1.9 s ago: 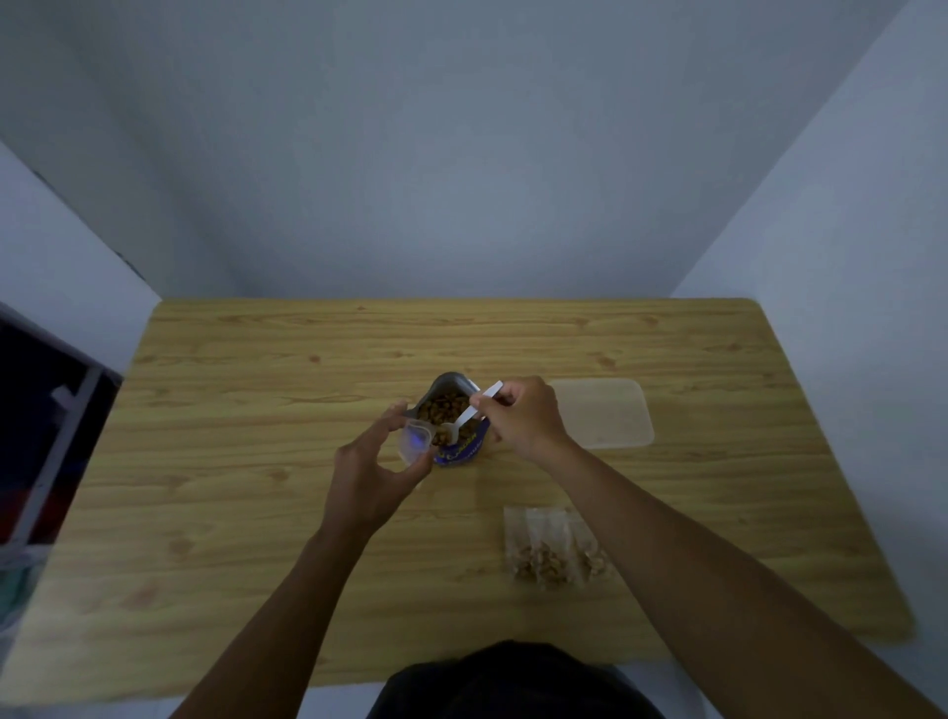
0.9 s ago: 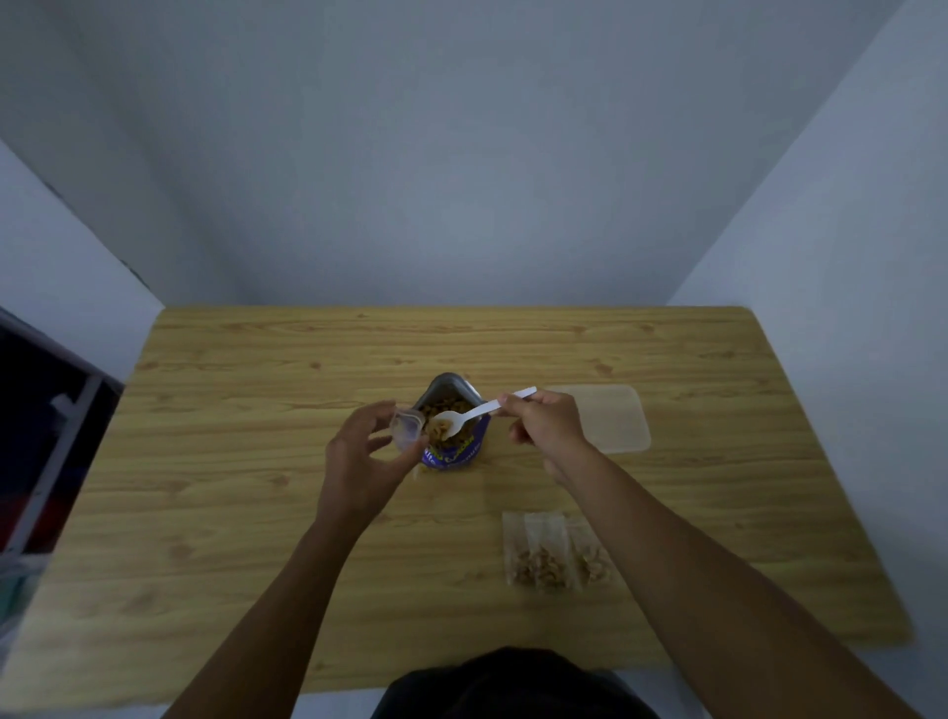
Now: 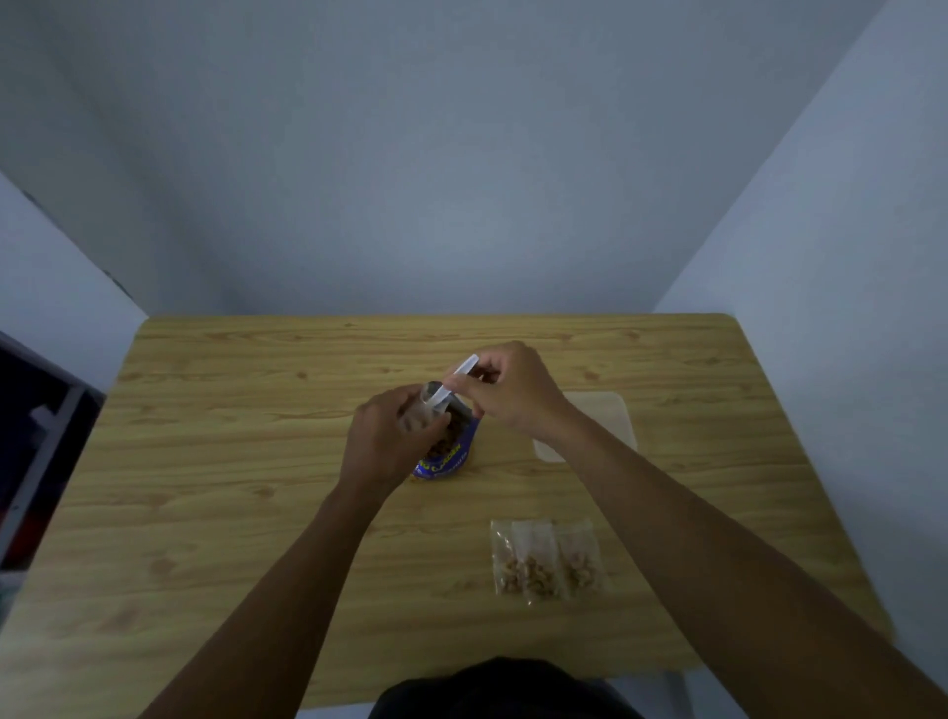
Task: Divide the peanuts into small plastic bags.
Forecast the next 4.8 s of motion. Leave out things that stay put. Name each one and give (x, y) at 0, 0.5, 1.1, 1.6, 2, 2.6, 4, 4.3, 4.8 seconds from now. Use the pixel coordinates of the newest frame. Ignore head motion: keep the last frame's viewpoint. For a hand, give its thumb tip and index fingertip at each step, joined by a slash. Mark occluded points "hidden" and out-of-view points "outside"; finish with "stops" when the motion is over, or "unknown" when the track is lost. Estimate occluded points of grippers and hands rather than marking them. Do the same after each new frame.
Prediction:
white plastic spoon: (452, 383) (463, 396) (452, 425) (457, 422) (477, 413) (453, 380) (462, 414) stops
small clear zip bag: (419, 417) (375, 428) (389, 429) (392, 427) (395, 421) (420, 416) (507, 486) (549, 520) (563, 557)
left hand: (445, 416)/(438, 389) (399, 424)/(379, 395) (405, 432)/(387, 404) (407, 432)/(391, 403) (408, 423)/(392, 396) (438, 418)/(429, 387) (493, 470)/(496, 480) (538, 496)/(542, 503) (554, 547)/(549, 514)
right hand: (450, 378)/(452, 384) (473, 379)/(469, 381) (449, 421)/(448, 422) (466, 404)/(467, 419) (498, 400)/(497, 411) (457, 367)/(457, 371) (528, 484)/(529, 485) (574, 499)/(576, 505) (587, 535)/(590, 532)

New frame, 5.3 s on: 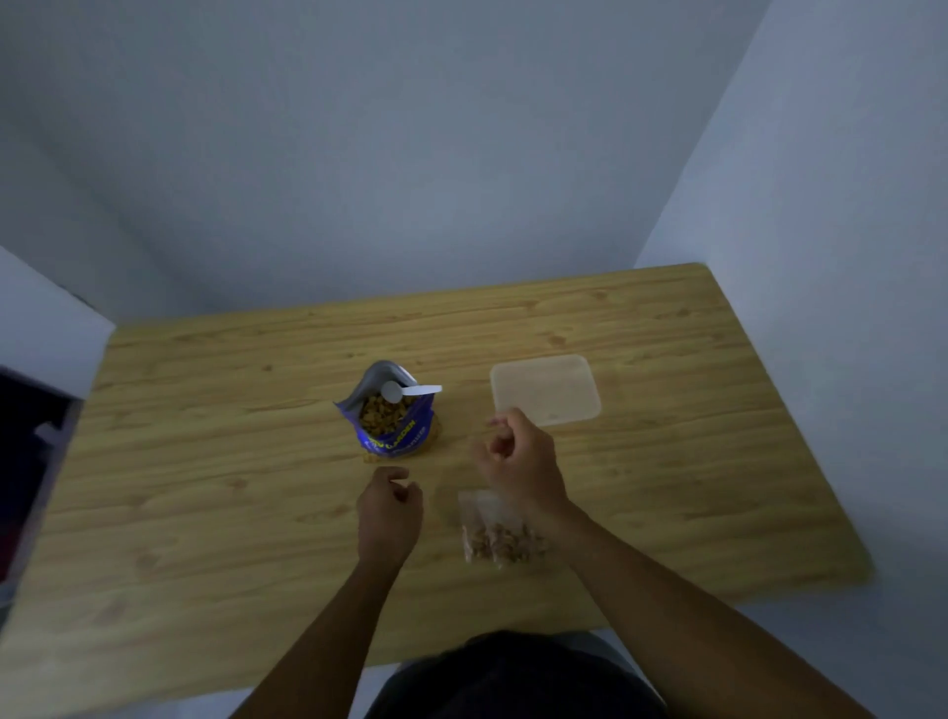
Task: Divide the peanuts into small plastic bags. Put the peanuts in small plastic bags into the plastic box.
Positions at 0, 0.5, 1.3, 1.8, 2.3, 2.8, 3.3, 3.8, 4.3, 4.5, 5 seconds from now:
white plastic spoon: (412, 390) (415, 379) (465, 423) (470, 430) stops
blue Tong Garden peanut pouch: (390, 411) (387, 411) (384, 410) (385, 409) (391, 420) (393, 425) (392, 424) (393, 425) (385, 427) stops
left hand: (412, 484)/(407, 476) (345, 408)/(339, 393) (349, 411)/(343, 395) (347, 429)/(342, 389) (343, 415)/(345, 411) (338, 413)/(340, 413) (342, 413)/(342, 411) (373, 414)/(379, 404) (358, 412)/(364, 408) (343, 414)/(348, 411) (346, 419)/(359, 405)
right hand: (471, 442)/(483, 430) (447, 370)/(445, 373) (485, 440)/(490, 442) (436, 412)/(443, 383) (433, 407)/(432, 405) (437, 408)/(441, 405) (425, 407)/(428, 405) (431, 416)/(415, 413) (412, 414)/(400, 408) (388, 409)/(386, 402) (410, 405)/(410, 405)

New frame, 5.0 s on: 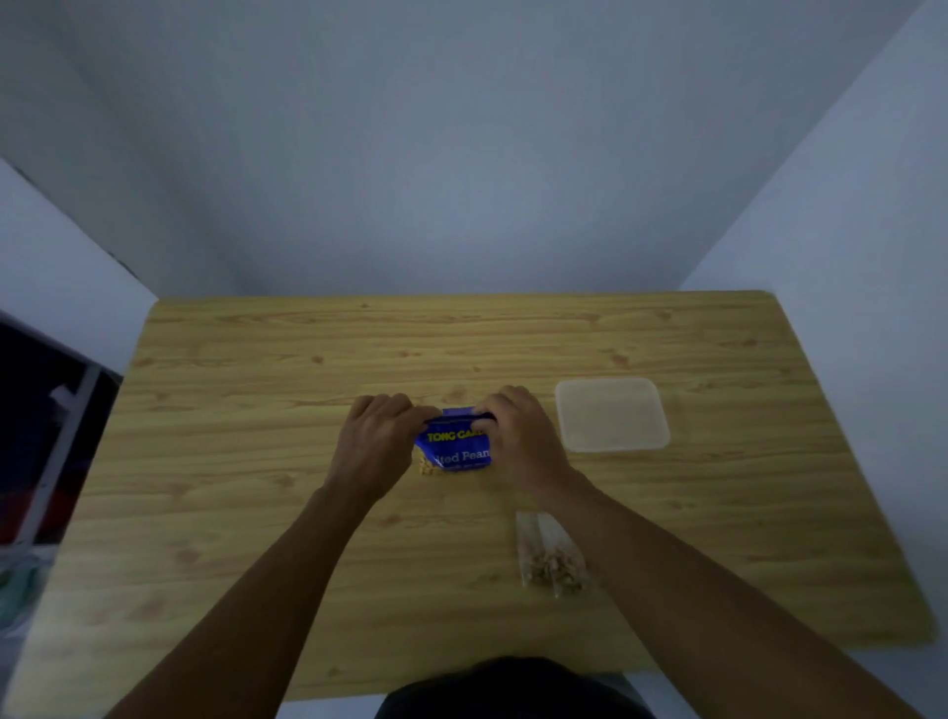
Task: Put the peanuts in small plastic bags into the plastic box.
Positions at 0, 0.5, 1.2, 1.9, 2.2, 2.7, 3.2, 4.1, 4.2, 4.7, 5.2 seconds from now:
small clear zip bag: (558, 556) (558, 556) (572, 554) (605, 560) (607, 552) (600, 527) (510, 561) (544, 617) stops
small clear zip bag: (529, 551) (529, 551) (529, 551) (529, 551) (529, 551) (529, 551) (531, 548) (532, 519) (535, 514) (546, 501) (553, 497)
left hand: (417, 429)/(431, 415) (442, 422)/(443, 425) (550, 530)/(538, 531) (562, 521)/(565, 524) (562, 501)/(564, 506) (546, 479)/(549, 485) (468, 514)/(480, 518) (516, 502)/(521, 503) (521, 496)/(527, 498) (539, 493)/(539, 495) (544, 490)/(544, 487)
right hand: (482, 421)/(482, 420) (504, 423)/(497, 422) (585, 525)/(577, 527) (577, 520)/(581, 518) (578, 502)/(581, 497) (572, 486)/(573, 481) (548, 519)/(563, 530) (554, 508)/(562, 503) (560, 504)/(569, 499) (558, 494)/(560, 498) (567, 489)/(568, 490)

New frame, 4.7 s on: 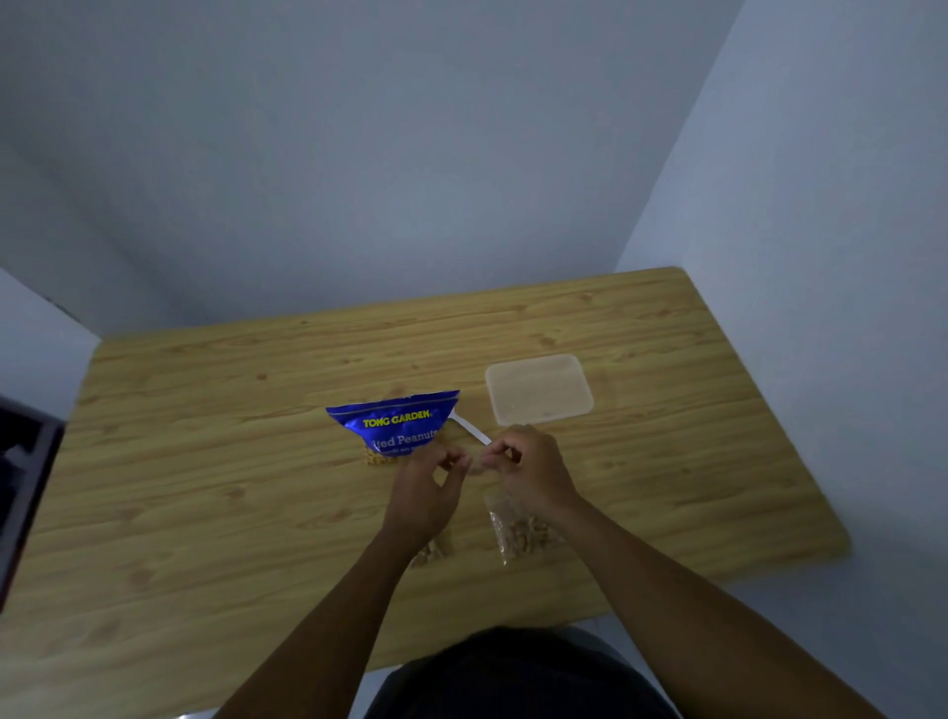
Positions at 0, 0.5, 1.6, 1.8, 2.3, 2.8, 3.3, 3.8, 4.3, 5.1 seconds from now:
small clear zip bag: (477, 470) (482, 464) (457, 496) (447, 518) (441, 514) (435, 509) hidden hidden hidden hidden
small clear zip bag: (529, 529) (529, 529) (529, 529) (528, 523) (528, 509) (530, 512) (527, 488) (512, 465) (505, 457) (463, 490)
left hand: (465, 460)/(466, 462) (469, 457)/(470, 454) (439, 471)/(448, 477) (430, 494)/(431, 483) (453, 503)/(460, 489) (484, 509)/(489, 499) (497, 468)/(500, 468) (493, 451)/(495, 453) (486, 445)/(487, 451) (448, 463)/(450, 473)
right hand: (485, 460)/(486, 463) (492, 454)/(493, 455) (464, 492)/(466, 492) (462, 504)/(461, 506) (523, 482)/(552, 469) (545, 508)/(547, 516) (517, 486)/(524, 484) (507, 451)/(509, 449) (507, 444)/(505, 443) (506, 502)/(518, 497)

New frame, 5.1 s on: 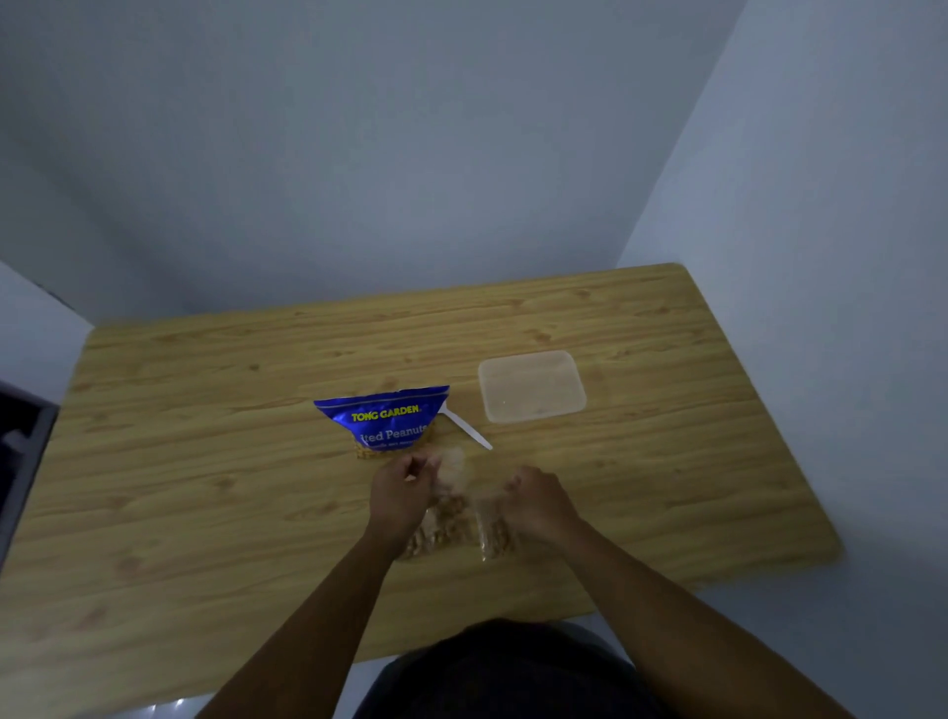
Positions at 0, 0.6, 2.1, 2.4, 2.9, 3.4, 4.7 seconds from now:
small clear zip bag: (449, 486) (444, 512) hidden hidden hidden hidden hidden
small clear zip bag: (493, 526) (495, 506) (488, 453) (488, 458) (490, 458) (488, 486) (485, 514)
small clear zip bag: (544, 516) (544, 516) (544, 516) (544, 516) (544, 516) (543, 501) (497, 460)
left hand: (435, 459)/(437, 469) (428, 483)/(425, 466) (475, 442)/(476, 446) (481, 442)/(479, 443) (482, 451)/(483, 447) (470, 468)/(475, 473) (486, 446)/(489, 451)
right hand: (493, 499)/(505, 495) (492, 520)/(494, 498) (500, 439)/(502, 444) (497, 438)/(499, 448) (497, 447)/(497, 453) (532, 496)/(563, 486) (509, 448)/(509, 448)

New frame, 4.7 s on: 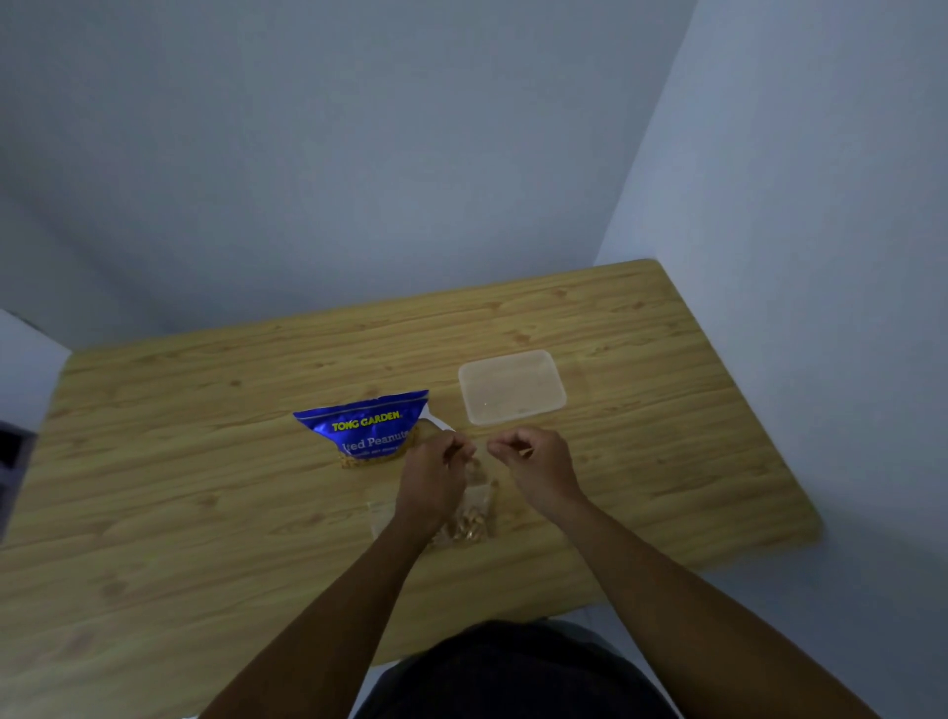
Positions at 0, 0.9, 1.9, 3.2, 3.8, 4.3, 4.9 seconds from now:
small clear zip bag: (480, 461) (479, 459) (469, 504) (471, 512) stops
translucent plastic box lid: (511, 387) (511, 387) (511, 387) (523, 377) (588, 473) (595, 502) (605, 497)
left hand: (468, 448)/(471, 453) (467, 447)/(469, 449) (441, 456)/(448, 455) (470, 394)/(473, 365) (478, 452)/(487, 436) (433, 495)/(437, 472) (459, 481)/(464, 457)
right hand: (491, 448)/(491, 448) (490, 448)/(495, 452) (486, 472)/(490, 468) (574, 372)/(578, 379) (638, 481)/(636, 487) (633, 497)/(657, 513) (533, 480)/(527, 474)

